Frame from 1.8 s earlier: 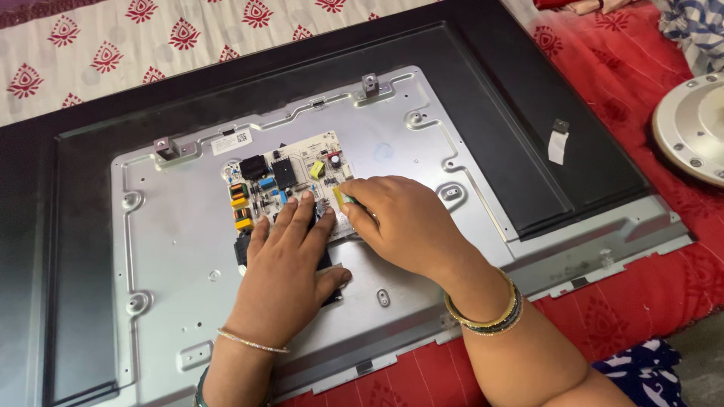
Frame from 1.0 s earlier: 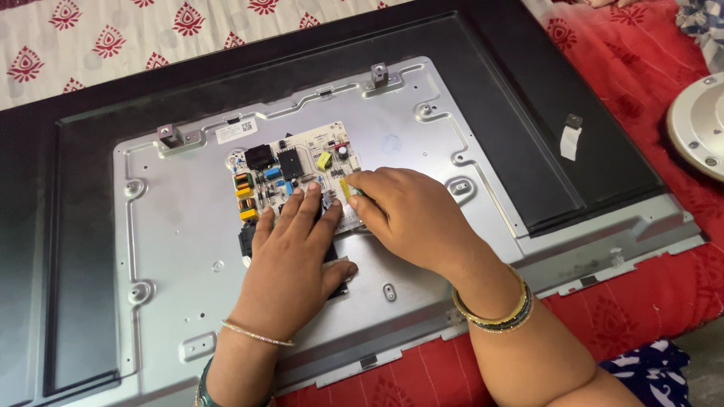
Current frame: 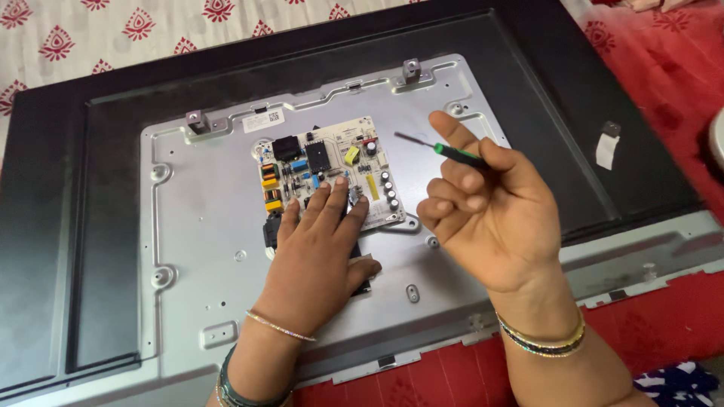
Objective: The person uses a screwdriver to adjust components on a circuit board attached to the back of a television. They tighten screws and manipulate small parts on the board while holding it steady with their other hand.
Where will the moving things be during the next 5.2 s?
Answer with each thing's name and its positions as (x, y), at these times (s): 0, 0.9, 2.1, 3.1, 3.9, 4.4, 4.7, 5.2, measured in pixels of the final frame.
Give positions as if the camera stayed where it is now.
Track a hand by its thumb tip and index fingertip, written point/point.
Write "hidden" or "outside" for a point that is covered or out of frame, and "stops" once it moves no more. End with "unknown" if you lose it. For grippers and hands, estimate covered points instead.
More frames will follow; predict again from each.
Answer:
green-handled metal pry tool (screwdriver): (466, 158) (397, 190) (394, 182) hidden (399, 184) stops
right hand: (494, 146)/(446, 121) (389, 196)/(386, 180) (384, 186)/(390, 170) (570, 153)/(545, 138) (390, 191)/(387, 172) stops

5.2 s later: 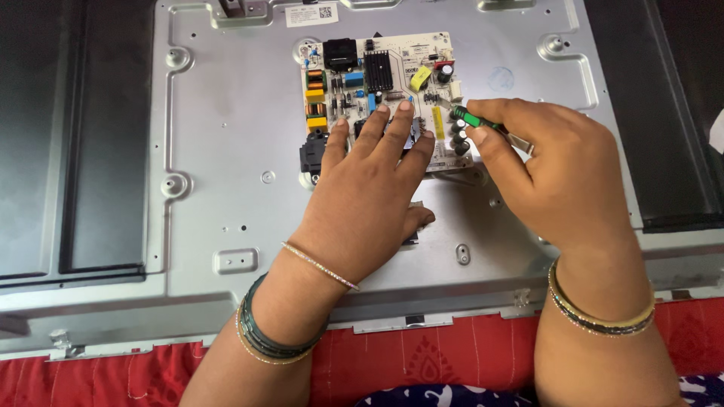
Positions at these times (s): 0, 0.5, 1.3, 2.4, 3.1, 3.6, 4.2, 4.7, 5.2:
green-handled metal pry tool (screwdriver): (484, 123) (489, 116) (486, 120) (482, 121) (482, 120) (482, 124) (483, 124) (508, 100) (485, 105)
right hand: (474, 129)/(475, 107) (483, 123)/(483, 102) (474, 122)/(478, 102) (469, 126)/(475, 103) (474, 120)/(477, 105) (474, 133)/(473, 108) (471, 129)/(477, 105) (495, 106)/(499, 72) (477, 119)/(476, 75)

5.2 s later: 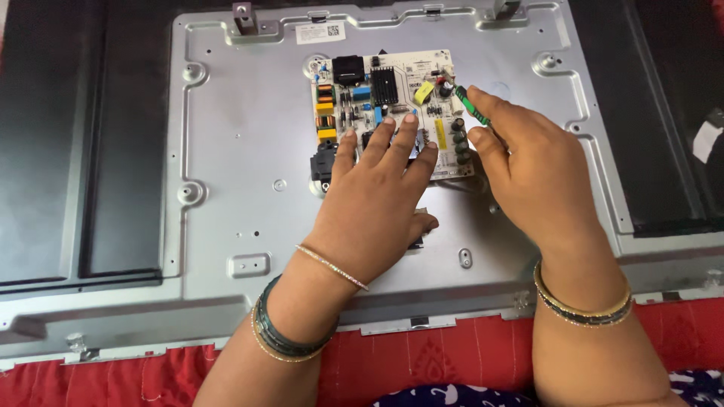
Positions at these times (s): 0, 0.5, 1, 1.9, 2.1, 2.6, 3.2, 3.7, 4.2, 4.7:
green-handled metal pry tool (screwdriver): (480, 116) (474, 110) (462, 114) (466, 136) (456, 137) (442, 139) (438, 150) (428, 148) (452, 133) outside
left hand: (428, 224)/(427, 146) (428, 224)/(427, 147) (429, 223)/(428, 146) (371, 195)/(346, 123) (377, 196)/(347, 120) (386, 194)/(356, 108) (390, 195)/(366, 120) (392, 196)/(367, 119) (393, 192)/(368, 114) (382, 202)/(348, 134)
right hand: (473, 129)/(472, 89) (473, 125)/(472, 91) (462, 131)/(458, 94) (468, 135)/(470, 124) (461, 142)/(459, 125) (450, 145)/(443, 136) (428, 166)/(423, 134) (432, 165)/(423, 136) (452, 141)/(434, 115) (705, 396)/outside

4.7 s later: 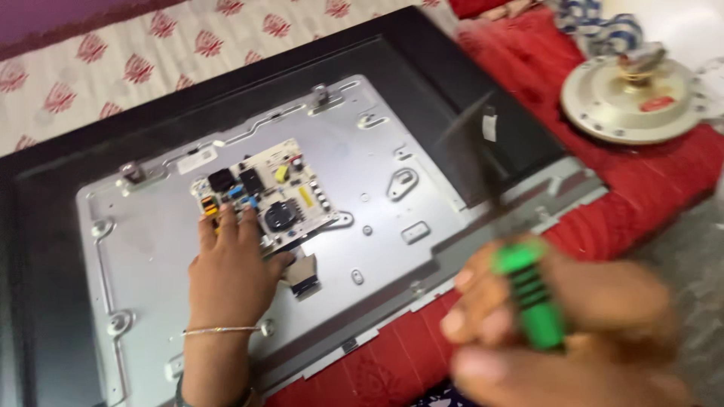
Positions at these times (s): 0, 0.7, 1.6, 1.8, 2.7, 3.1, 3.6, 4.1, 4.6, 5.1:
green-handled metal pry tool (screwdriver): (545, 331) (661, 226) (296, 176) (294, 171) (288, 159) (289, 161) (306, 175) (288, 164) (302, 179) (287, 167)
left hand: (291, 256)/(246, 207) (304, 239)/(270, 185) (270, 241)/(226, 195) (277, 241)/(226, 189) (259, 227)/(266, 194) stops
right hand: (462, 337)/(488, 324) (696, 261)/(662, 227) (294, 176)/(286, 165) (291, 176)/(284, 158) (289, 163)/(287, 150) (288, 166)/(288, 150) (304, 164)/(303, 169) (287, 170)/(284, 155) (304, 167)/(300, 172) (282, 173)/(280, 157)

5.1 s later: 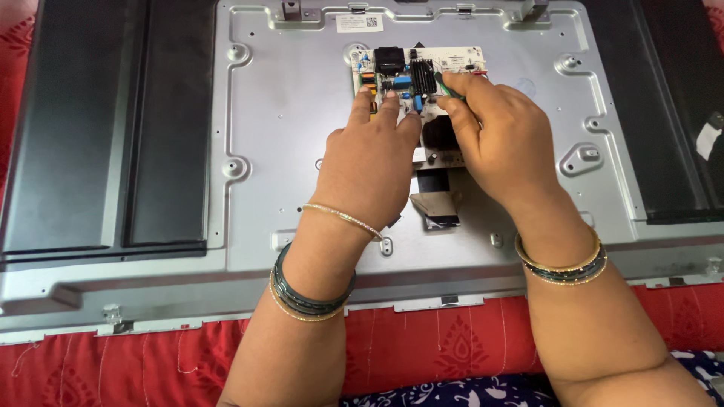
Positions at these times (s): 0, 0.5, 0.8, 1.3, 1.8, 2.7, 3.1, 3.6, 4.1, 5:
green-handled metal pry tool (screwdriver): (454, 94) (455, 101) (465, 103) (449, 95) (464, 114) (446, 104) (456, 104) (443, 98) (458, 118) (443, 93)
right hand: (447, 99)/(449, 81) (456, 100)/(454, 96) (473, 99)/(462, 96) (449, 99)/(449, 86) (474, 105)/(463, 104) (452, 104)/(447, 101) (467, 102)/(456, 97) (445, 99)/(440, 87) (467, 109)/(456, 103) (444, 97)/(441, 83)

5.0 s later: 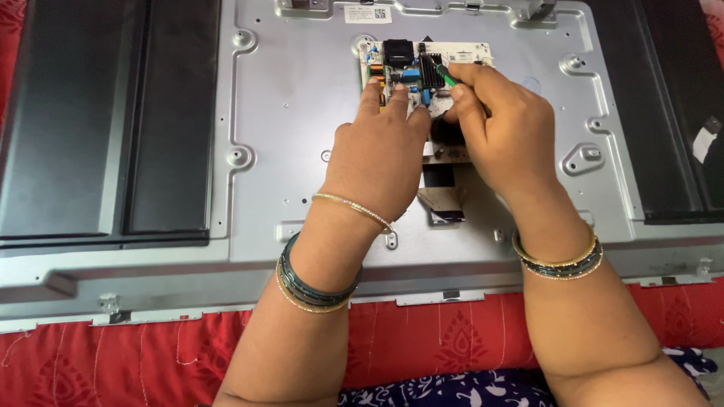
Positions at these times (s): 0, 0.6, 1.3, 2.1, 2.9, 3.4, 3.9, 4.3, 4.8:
green-handled metal pry tool (screwdriver): (455, 84) (468, 110) (558, 108) (560, 101) (543, 109) (536, 113) (532, 117) stops
left hand: (406, 141)/(416, 114) (404, 141)/(416, 114) (424, 159)/(444, 104) (453, 187)/(465, 120) stops
right hand: (457, 88)/(453, 74) (474, 106)/(464, 98) (568, 93)/(565, 102) (561, 90)/(540, 83) (541, 96)/(529, 98) (532, 107)/(523, 100) (523, 109)/(519, 108) (516, 113)/(517, 112) (515, 113)/(514, 111)

